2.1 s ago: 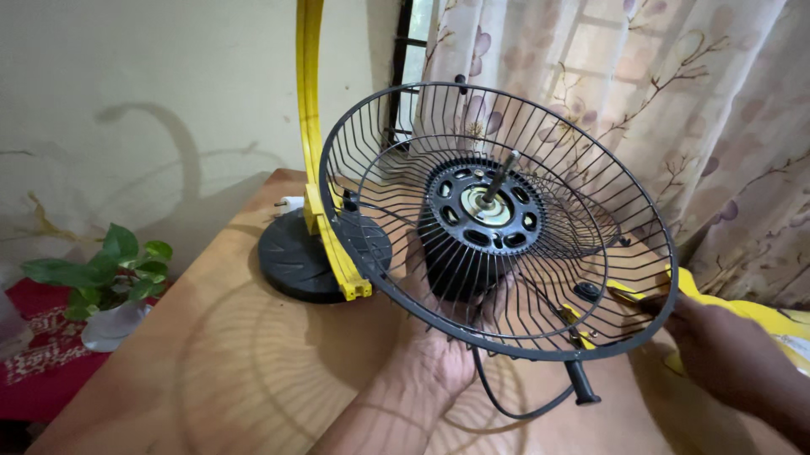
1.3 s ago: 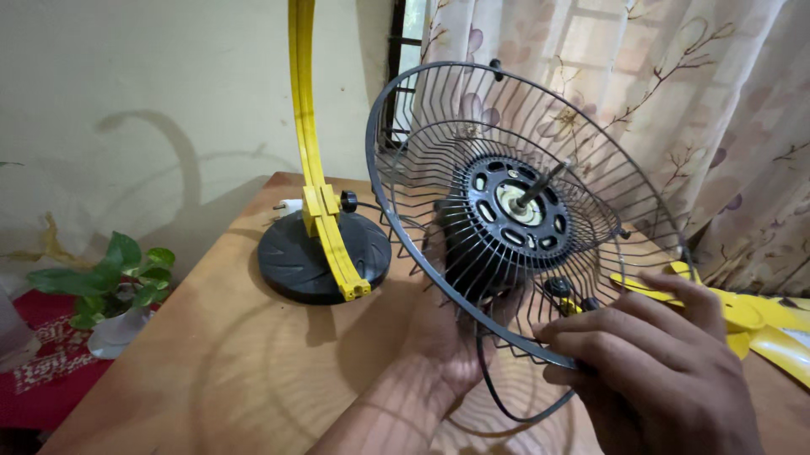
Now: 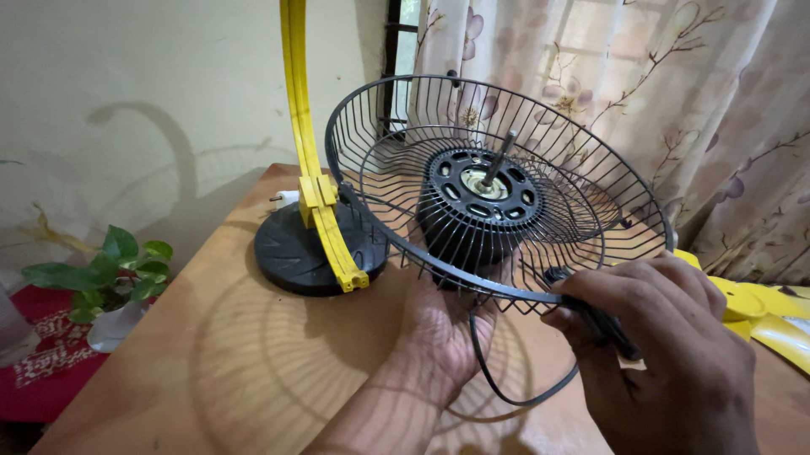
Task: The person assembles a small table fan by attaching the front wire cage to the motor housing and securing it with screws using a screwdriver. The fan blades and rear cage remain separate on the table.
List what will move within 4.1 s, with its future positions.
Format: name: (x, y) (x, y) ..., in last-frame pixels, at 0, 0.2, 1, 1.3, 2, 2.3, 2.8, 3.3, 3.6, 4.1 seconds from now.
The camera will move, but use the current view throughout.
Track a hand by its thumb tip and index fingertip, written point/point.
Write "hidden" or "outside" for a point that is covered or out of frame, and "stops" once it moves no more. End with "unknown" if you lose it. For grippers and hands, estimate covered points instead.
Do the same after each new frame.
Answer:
black fan motor with wire cage: (481, 200) (476, 201) (453, 196) (465, 200) (472, 200) (473, 201) (477, 202) (474, 204) (475, 206) (480, 207)
small metal screw: hidden hidden hidden hidden (511, 194) (489, 199) (491, 207) (486, 213) (493, 216) (496, 219)
left hand: (417, 233)/(467, 226) (409, 232)/(462, 224) (390, 230)/(463, 224) (402, 230)/(457, 226) (412, 232)/(465, 228) (414, 231)/(471, 232) (419, 227)/(473, 231) (406, 230)/(469, 230) (411, 232)/(467, 232) (414, 235)/(471, 233)
right hand: (551, 307)/(573, 282) (573, 321)/(612, 278) (610, 314)/(599, 306) (605, 300)/(608, 299) (521, 193)/(514, 180) (505, 200)/(491, 187) (500, 214)/(501, 201) (495, 220)/(489, 215) (521, 232)/(498, 221) (528, 226)/(502, 218)

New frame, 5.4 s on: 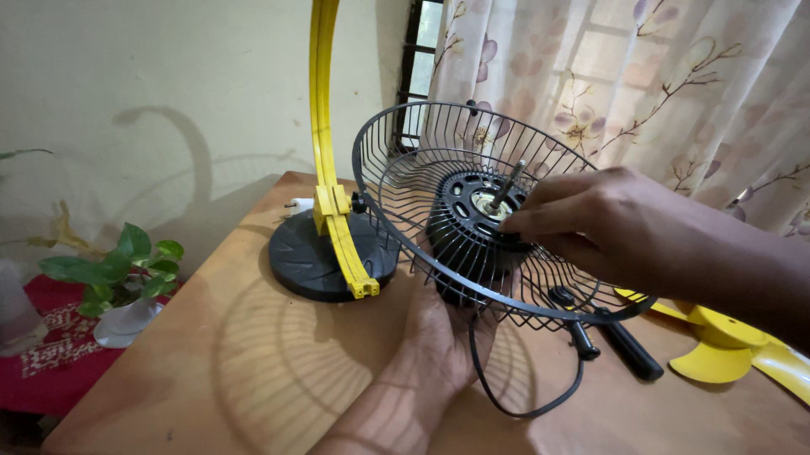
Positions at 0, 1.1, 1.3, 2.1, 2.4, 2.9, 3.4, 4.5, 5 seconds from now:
black-handled screwdriver: (621, 341) (621, 341) (621, 341) (621, 341) (617, 338) (730, 119) (617, 172) (605, 179) (601, 172)
right hand: (534, 242)/(506, 229) (534, 242)/(505, 232) (536, 243)/(504, 229) (670, 237)/(679, 219) (619, 360)/(640, 345) (724, 177)/(714, 161) (628, 176)/(628, 155) (613, 197)/(597, 162) (626, 190)/(608, 157)

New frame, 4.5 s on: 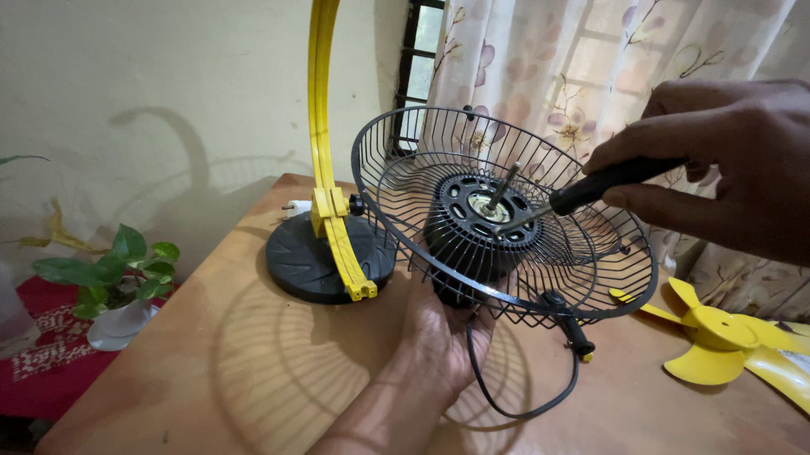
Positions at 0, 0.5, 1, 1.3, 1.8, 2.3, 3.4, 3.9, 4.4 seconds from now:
black-handled screwdriver: (595, 186) (591, 179) (594, 180) (594, 180) (592, 181) (608, 199) (606, 191) (601, 191) (577, 175)
right hand: (605, 202)/(589, 168) (618, 195)/(600, 163) (622, 197)/(607, 167) (617, 196)/(600, 163) (619, 195)/(606, 164) (623, 217)/(620, 190) (629, 207)/(613, 170) (620, 209)/(613, 176) (611, 188)/(582, 157)

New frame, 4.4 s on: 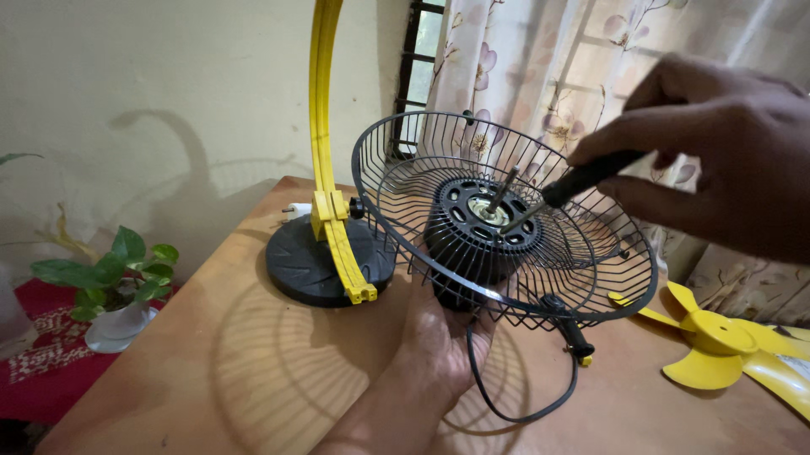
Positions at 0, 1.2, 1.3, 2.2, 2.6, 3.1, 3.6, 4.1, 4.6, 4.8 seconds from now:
black fan motor with wire cage: (486, 222) (489, 226) (492, 226) (496, 227) stops
black-handled screwdriver: (576, 179) (570, 162) (569, 168) (594, 176) (593, 178) (587, 183) (596, 195) (603, 190) (603, 193) (596, 192)
right hand: (610, 192)/(581, 160) (580, 161)/(585, 139) (576, 146)/(583, 137) (595, 189)/(586, 155) (599, 190)/(597, 161) (593, 174)/(593, 168) (615, 201)/(601, 174) (612, 200)/(596, 175) (614, 199)/(604, 176) (598, 212)/(579, 187)

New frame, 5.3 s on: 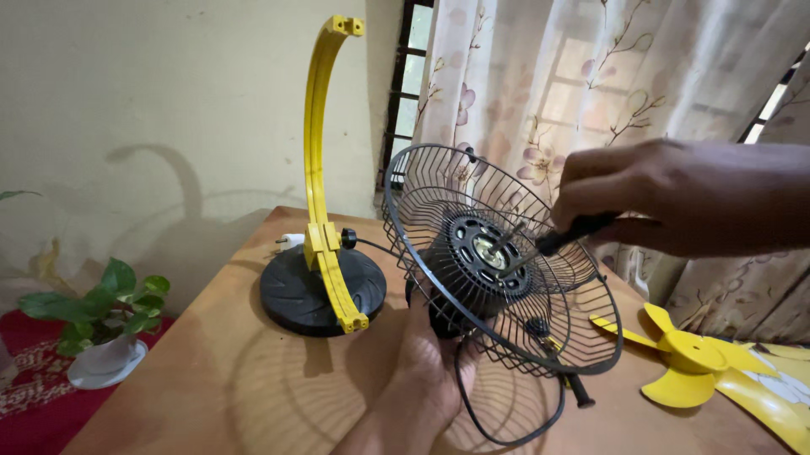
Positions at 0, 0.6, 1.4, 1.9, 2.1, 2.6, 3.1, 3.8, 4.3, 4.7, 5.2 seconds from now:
black fan motor with wire cage: (486, 260) (492, 262) (494, 262) (493, 261) (489, 261) (487, 258) (490, 259) (508, 273) (513, 276) (521, 289) (513, 281)
black-handled screwdriver: (572, 231) (580, 255) (570, 234) (565, 227) (586, 206) (591, 249) (584, 257) (597, 280) (605, 291) (653, 219) (611, 247)
left hand: (423, 279)/(457, 285) (426, 280)/(457, 286) (440, 277)/(469, 286) (433, 278)/(465, 282) (417, 272)/(466, 275) (414, 271)/(460, 275) (421, 274)/(463, 275) (439, 274)/(463, 277) (446, 275)/(474, 282) (450, 276)/(479, 282) (434, 278)/(477, 291)
right hand: (579, 257)/(546, 242) (589, 244)/(595, 256) (618, 242)/(551, 229) (598, 241)/(551, 224) (601, 224)/(560, 203) (611, 267)/(560, 244) (616, 271)/(553, 252) (609, 288)/(596, 285) (616, 287)/(608, 288) (655, 225)/(638, 203) (614, 262)/(599, 238)

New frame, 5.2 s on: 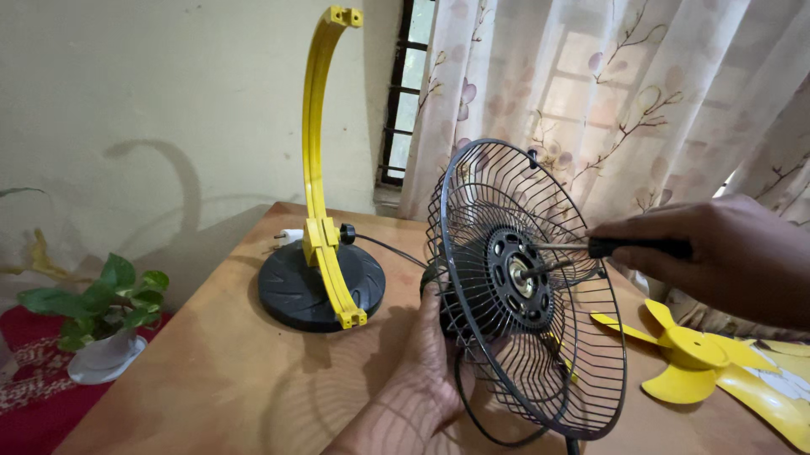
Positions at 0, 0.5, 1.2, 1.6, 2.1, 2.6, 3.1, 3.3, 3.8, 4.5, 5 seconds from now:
black fan motor with wire cage: (515, 279) (519, 282) (525, 292) (526, 289) (530, 292) (528, 288) (531, 293) (531, 293) (530, 288) (521, 282) (516, 278)
black-handled screwdriver: (614, 246) (610, 249) (610, 256) (615, 251) (624, 251) (613, 244) (623, 257) (612, 256) (608, 250) (601, 237) (611, 225)
left hand: (436, 277)/(478, 289) (439, 278)/(479, 286) (457, 280)/(483, 290) (456, 281)/(488, 287) (461, 276)/(490, 287) (458, 278)/(489, 292) (465, 283)/(483, 293) (464, 281)/(485, 288) (460, 282)/(484, 294) (435, 276)/(486, 284) (437, 276)/(486, 285)
right hand: (617, 262)/(602, 237) (610, 264)/(590, 239) (619, 271)/(596, 256) (618, 266)/(624, 255) (617, 243)/(622, 257) (621, 262)/(608, 256) (620, 238)/(635, 271) (624, 265)/(622, 262) (632, 275)/(598, 253) (600, 256)/(599, 239) (634, 246)/(602, 219)

